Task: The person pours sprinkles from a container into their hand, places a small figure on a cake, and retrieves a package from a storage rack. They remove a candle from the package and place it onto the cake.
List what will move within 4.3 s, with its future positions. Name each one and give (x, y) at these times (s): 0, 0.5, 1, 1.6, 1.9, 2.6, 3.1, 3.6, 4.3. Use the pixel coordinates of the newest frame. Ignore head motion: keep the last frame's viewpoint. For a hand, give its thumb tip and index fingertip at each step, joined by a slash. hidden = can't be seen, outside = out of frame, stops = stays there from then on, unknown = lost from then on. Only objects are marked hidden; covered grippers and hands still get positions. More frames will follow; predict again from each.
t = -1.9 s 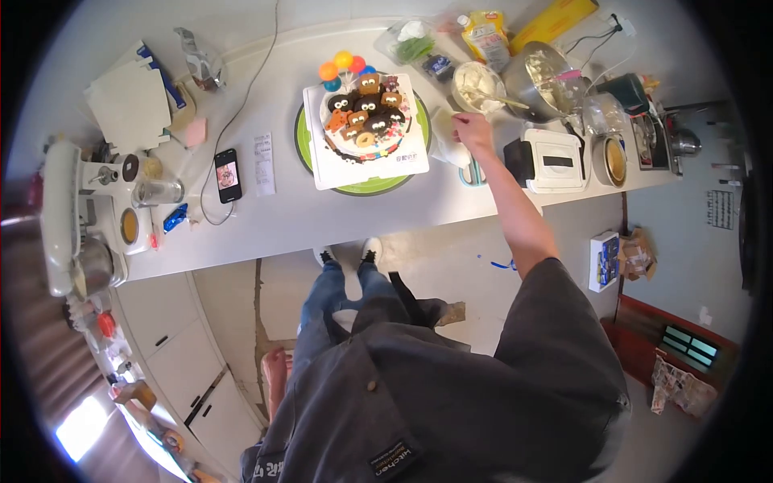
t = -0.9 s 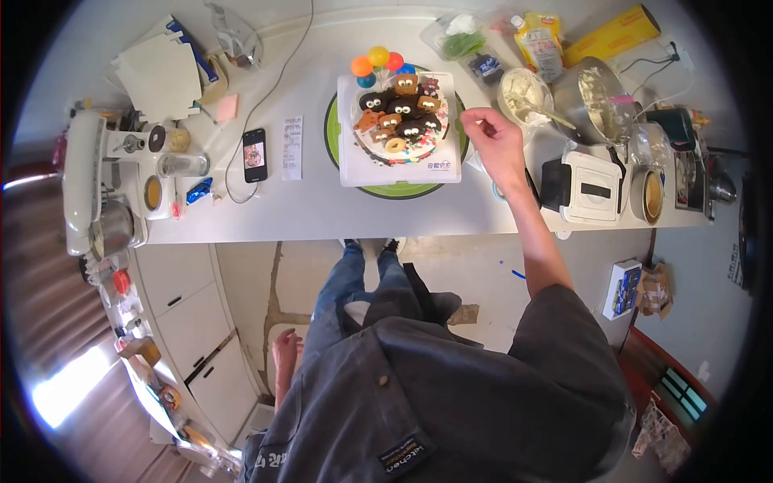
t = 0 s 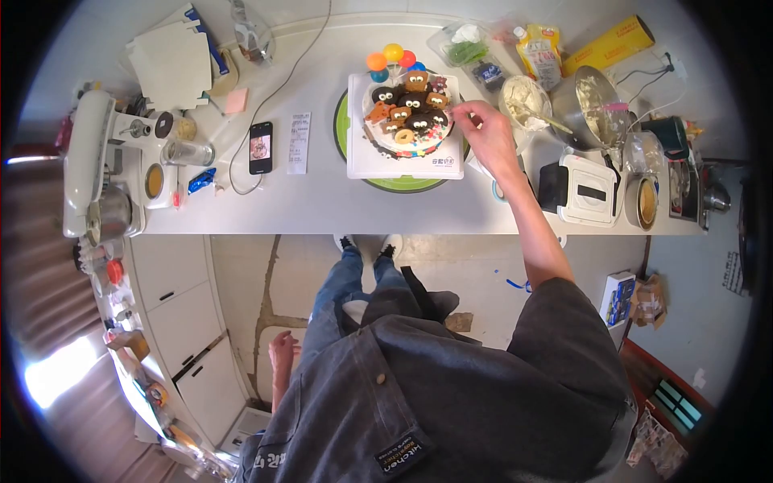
left hand: (289, 338)/(290, 331) (289, 339)/(290, 332) (289, 339)/(290, 333) (292, 337)/(292, 332) (285, 324)/(287, 318) (278, 230)/(283, 223) (318, 163)/(327, 154) (341, 194)/(347, 187) (325, 221)/(322, 222)
right hand: (461, 116)/(459, 111) (463, 118)/(456, 110) (462, 120)/(454, 111) (481, 160)/(485, 149) (472, 146)/(461, 151) (468, 154)/(459, 157) (466, 160)/(457, 163) (462, 185)/(452, 190) (467, 346)/(469, 343)

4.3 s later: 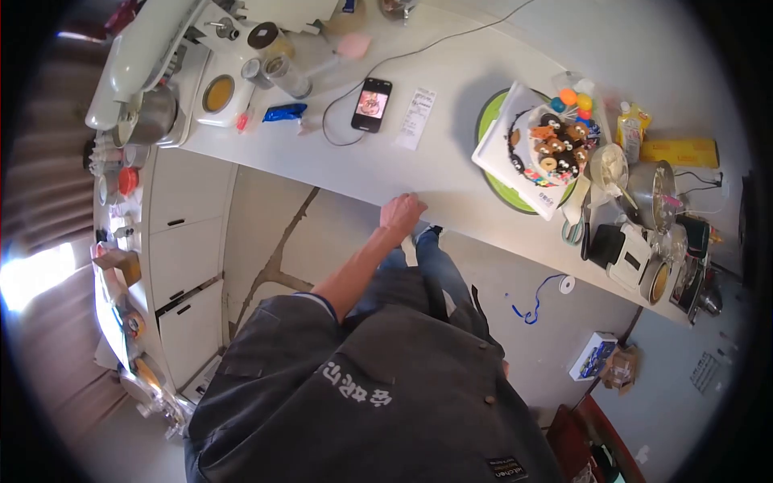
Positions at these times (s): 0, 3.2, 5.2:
left hand: (424, 207)/(417, 206) (574, 403)/(574, 400) unknown
right hand: (489, 358)/(489, 356) (495, 441)/(493, 438) unknown

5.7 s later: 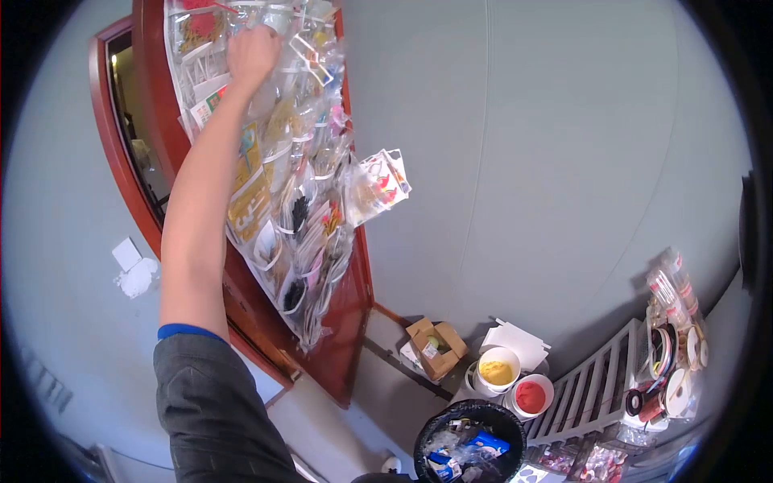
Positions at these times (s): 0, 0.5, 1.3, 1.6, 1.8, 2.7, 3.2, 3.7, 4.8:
clear plastic wrapper: hidden (385, 85) (487, 372) (471, 387) (462, 397) (432, 417) (448, 475) hidden outside
small cake topper on a stick: hidden (398, 119) (518, 401) (514, 408) (513, 416) (547, 441) (526, 473) outside hidden

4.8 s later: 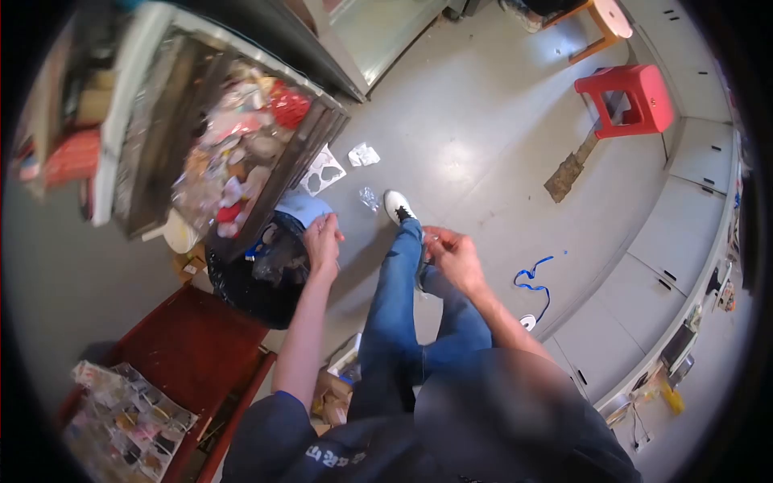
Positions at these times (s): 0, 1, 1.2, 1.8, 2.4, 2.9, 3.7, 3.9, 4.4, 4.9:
small cake topper on a stick: hidden (315, 166) (342, 194) (321, 190) (309, 193) (347, 185) (342, 183) (344, 189) (355, 195) (348, 197)
translucent plastic drawer: hidden (331, 138) (331, 138) (331, 138) (326, 144) (338, 151) stops
white cut-out sticker sheet: (321, 171) (321, 171) (321, 171) (311, 171) stops
long white candle box: hidden hidden hidden hidden hidden (340, 146) (345, 151) (344, 155) (351, 172) (361, 167)
left hand: (333, 215)/(336, 219) (318, 157)/(316, 156) (338, 180)/(332, 177) (314, 192)/(308, 172) (304, 194)/(295, 180) (345, 173)/(339, 171) (345, 171)/(341, 171) (347, 177)/(348, 177) (344, 187)/(346, 184) (347, 190)/(343, 181)
right hand: (427, 239)/(422, 231) (351, 166)/(346, 158) (339, 144)/(332, 140) (339, 150)/(334, 150) (336, 141)/(333, 142) (356, 151)/(357, 154) (358, 159)/(355, 161) (356, 151)/(351, 153) (359, 173)/(355, 172) (362, 163)/(358, 163)

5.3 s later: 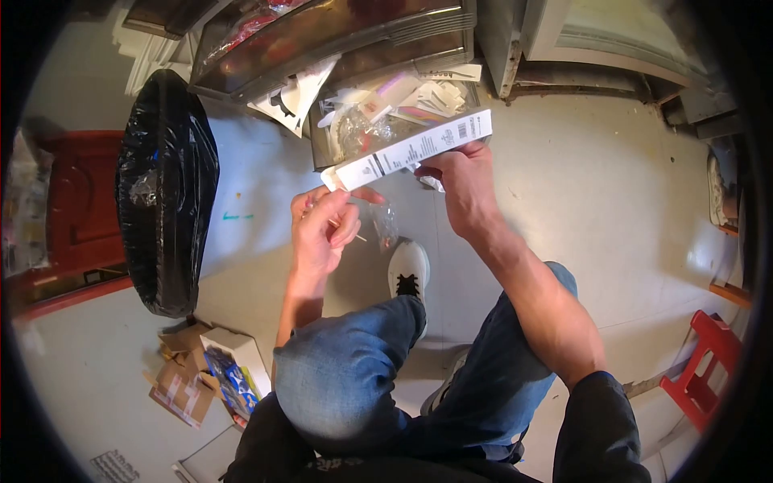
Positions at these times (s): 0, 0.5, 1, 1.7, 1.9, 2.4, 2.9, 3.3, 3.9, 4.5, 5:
small cake topper on a stick: (332, 220) (343, 229) (320, 201) (344, 208) (346, 208) (323, 208) (292, 210) (264, 219) (238, 256) (271, 225) (258, 326)
long white candle box: (411, 150) (398, 134) (411, 132) (415, 124) (426, 119) (431, 120) (430, 127) (444, 120) (416, 127) (401, 121) (401, 121)
green wavy candle: hidden hidden hidden hidden hidden (370, 173) (350, 161) (342, 160) (298, 193) (355, 169) (611, 296)
blue wavy candle: hidden hidden hidden hidden hidden (367, 171) (350, 156) (341, 153) (294, 190) (349, 163) hidden
left hand: (337, 191)/(363, 185) (338, 185)/(359, 185) (347, 173)/(344, 163) (364, 184)/(370, 174) (371, 185)/(376, 175) (356, 180)/(359, 174) (319, 177)/(321, 175) (291, 187)/(291, 181) (261, 228)/(261, 224) (302, 192)/(301, 188) (437, 315)/(437, 287)
right hand: (423, 156)/(414, 125) (430, 117)/(410, 107) (445, 115)/(436, 120) (412, 141)/(404, 117) (424, 124)/(416, 105) (456, 106)/(436, 97) (458, 112)/(457, 124) (474, 107)/(470, 121) (414, 122)/(402, 116) (437, 113)/(431, 109) (590, 388)/(605, 287)

